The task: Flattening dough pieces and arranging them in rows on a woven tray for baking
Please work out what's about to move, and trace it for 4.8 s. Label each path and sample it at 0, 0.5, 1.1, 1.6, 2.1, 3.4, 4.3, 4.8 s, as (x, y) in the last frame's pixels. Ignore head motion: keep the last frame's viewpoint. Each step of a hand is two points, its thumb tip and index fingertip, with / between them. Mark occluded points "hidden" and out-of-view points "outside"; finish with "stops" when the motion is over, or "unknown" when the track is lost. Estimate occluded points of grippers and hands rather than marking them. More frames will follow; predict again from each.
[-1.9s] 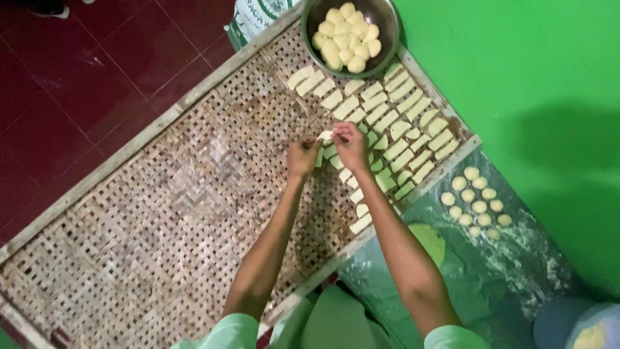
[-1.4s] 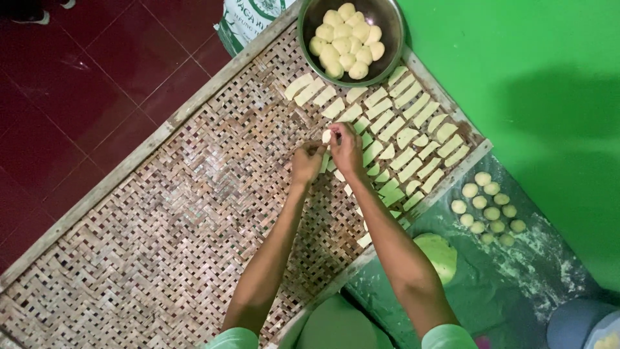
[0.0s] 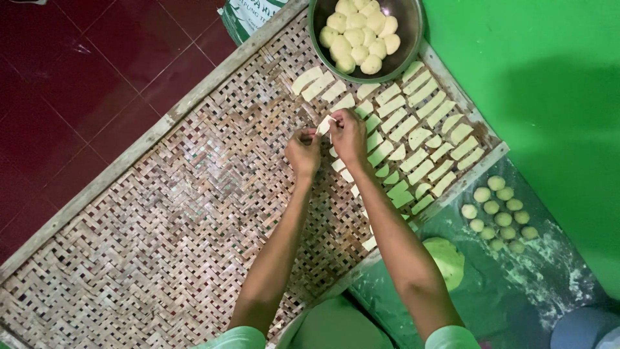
flat dough strip: (325, 125) (325, 126) (328, 159) (328, 159) (328, 159) (328, 159) (328, 159) hidden
small portion of yellow dough: (516, 247) (516, 247) (516, 247) (516, 247) (491, 274) outside outside outside
left hand: (320, 136)/(316, 133) (316, 144)/(312, 140) (397, 272)/(399, 268) (423, 299)/(433, 278) (408, 299)/(431, 275) outside outside outside
right hand: (333, 122)/(334, 118) (336, 119)/(336, 114) (417, 255)/(418, 247) (428, 281)/(429, 275) (459, 243)/(471, 240) outside outside outside

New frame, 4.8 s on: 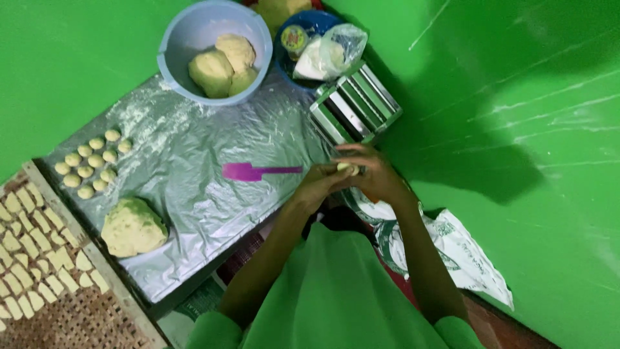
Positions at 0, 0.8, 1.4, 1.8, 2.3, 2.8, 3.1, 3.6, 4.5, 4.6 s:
small portion of yellow dough: (348, 169) (368, 158) (386, 149) (372, 123) (353, 107) (352, 109) (354, 103) (350, 107) stops
pasta machine crank with orange grip: (373, 189) (373, 189) (373, 189) (373, 189) (373, 189) (373, 189) (373, 189) (373, 189) (365, 198) (360, 201)
left hand: (352, 168)/(351, 170) (361, 156)/(361, 159) (375, 150)/(370, 154) (357, 149)/(352, 151) (351, 133)/(344, 127) (353, 120)/(344, 114) (347, 119)/(341, 113) stops
right hand: (336, 180)/(330, 158) (358, 167)/(355, 154) (379, 160)/(375, 146) (366, 132)/(363, 119) (351, 115)/(348, 107) (352, 114)/(345, 108) (353, 107)/(347, 104) (350, 114)/(342, 108) (357, 204)/(361, 203) (352, 205)/(357, 210)

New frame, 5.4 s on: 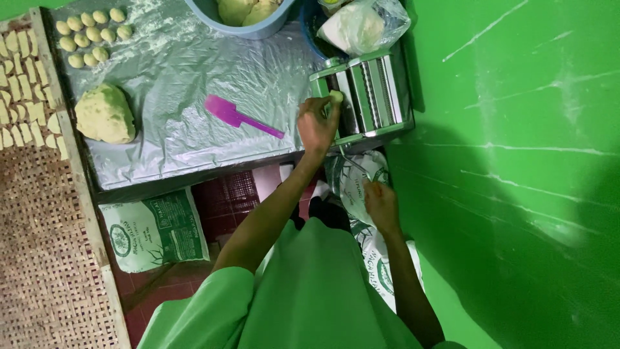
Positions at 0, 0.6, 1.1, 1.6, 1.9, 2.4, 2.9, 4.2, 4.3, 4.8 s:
small portion of yellow dough: (336, 97) (337, 102) (343, 107) (334, 103) (337, 98) (340, 103) (313, 108) (315, 109) (307, 113) (271, 124)
pasta machine crank with orange grip: (373, 189) (373, 171) (322, 187) (354, 192) (389, 173) (350, 174) (328, 187) (324, 184) (324, 191) (326, 186)
left hand: (336, 102)/(331, 100) (311, 89)/(327, 95) (322, 111)/(332, 109) (326, 104)/(336, 106) (324, 108)/(331, 106) (327, 111)/(332, 110) (320, 109)/(324, 108) (294, 106)/(302, 108) (293, 107)/(301, 109) (257, 121)/(269, 122)
right hand: (366, 184)/(367, 198) (369, 170)/(370, 179) (317, 181)/(319, 201) (340, 191)/(350, 208) (381, 170)/(383, 186) (347, 170)/(348, 183) (314, 183)/(324, 204) (319, 177)/(322, 191) (315, 181)/(320, 191) (320, 175)/(323, 182)

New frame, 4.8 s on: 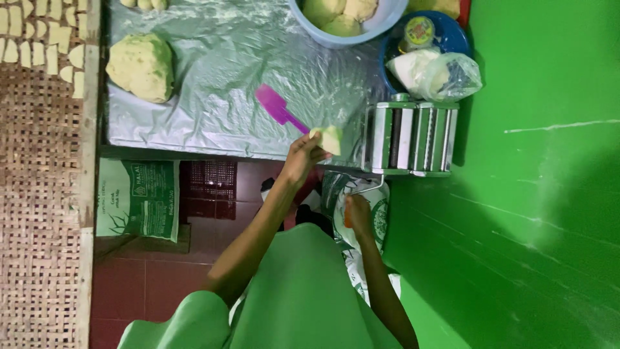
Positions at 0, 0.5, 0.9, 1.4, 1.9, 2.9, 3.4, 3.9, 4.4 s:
small portion of yellow dough: (327, 140) (258, 155) (210, 146) (211, 116) (227, 94) (221, 97) stops
purple plastic spatula: (288, 115) (288, 115) (288, 115) (288, 115) (288, 115) (291, 120) (254, 100) stops
left hand: (317, 134)/(324, 137) (248, 150)/(259, 150) (179, 139)/(191, 149) (186, 115)/(199, 122) (210, 102)/(213, 104) (227, 112)/(230, 100) (222, 108)/(219, 91) (233, 105)/(222, 87) (238, 106)/(222, 87)
right hand: (347, 197)/(345, 204) (298, 160)/(281, 164) (244, 147)/(243, 141) (233, 112)/(235, 104) (246, 85)/(240, 82) (290, 127)/(292, 110) (254, 105)/(255, 102) (257, 116)/(259, 105) (247, 100)/(264, 97)

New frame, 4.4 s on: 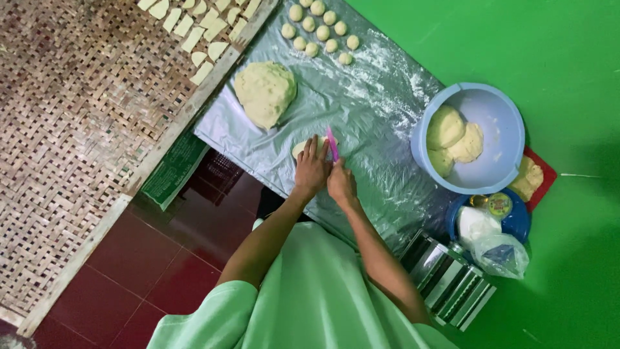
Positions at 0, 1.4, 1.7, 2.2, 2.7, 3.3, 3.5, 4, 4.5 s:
purple plastic spatula: (335, 156) (335, 160) (330, 159) (329, 160) (329, 161) (330, 154) (331, 158) (340, 176) (323, 160)
left hand: (330, 164)/(327, 141) (309, 159)/(317, 143) (318, 157)/(320, 141) (325, 165)/(321, 145) (325, 166)/(320, 145) (318, 163)/(321, 148) (310, 157)/(317, 144) (303, 161)/(306, 143) (307, 160)/(310, 143)
right hand: (338, 160)/(348, 160) (335, 169)/(336, 169) (332, 170)/(334, 166) (329, 177)/(336, 164) (329, 181)/(337, 165) (330, 168)/(335, 160) (329, 178)/(338, 164) (340, 195)/(344, 184) (323, 168)/(326, 168)

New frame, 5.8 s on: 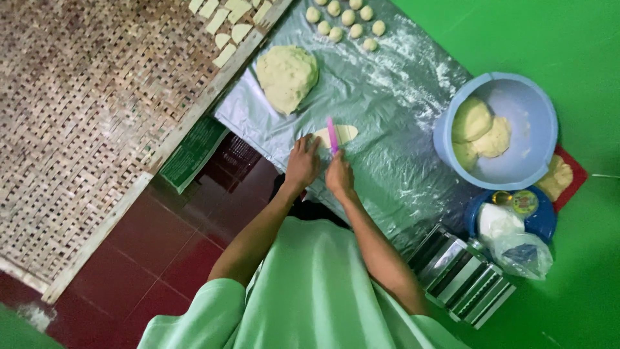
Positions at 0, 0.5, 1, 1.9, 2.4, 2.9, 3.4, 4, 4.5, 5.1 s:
purple plastic spatula: (335, 149) (335, 148) (341, 168) (325, 153) (327, 152) (331, 158) (350, 178) (379, 172) (381, 185) (392, 150)
left hand: (316, 158)/(319, 138) (316, 159)/(318, 138) (316, 159)/(317, 136) (316, 158)/(318, 138) (314, 155)/(317, 138) (312, 150)/(310, 132) (316, 137)/(315, 127) (317, 136)/(315, 134) (317, 144)/(316, 139) (329, 130)/(325, 124)
right hand: (331, 167)/(341, 152) (334, 166)/(340, 154) (341, 182)/(344, 179) (322, 169)/(328, 161) (324, 169)/(331, 158) (328, 174)/(335, 165) (349, 188)/(352, 190) (377, 176)/(380, 177) (368, 141)/(373, 135) (367, 127)/(369, 125)

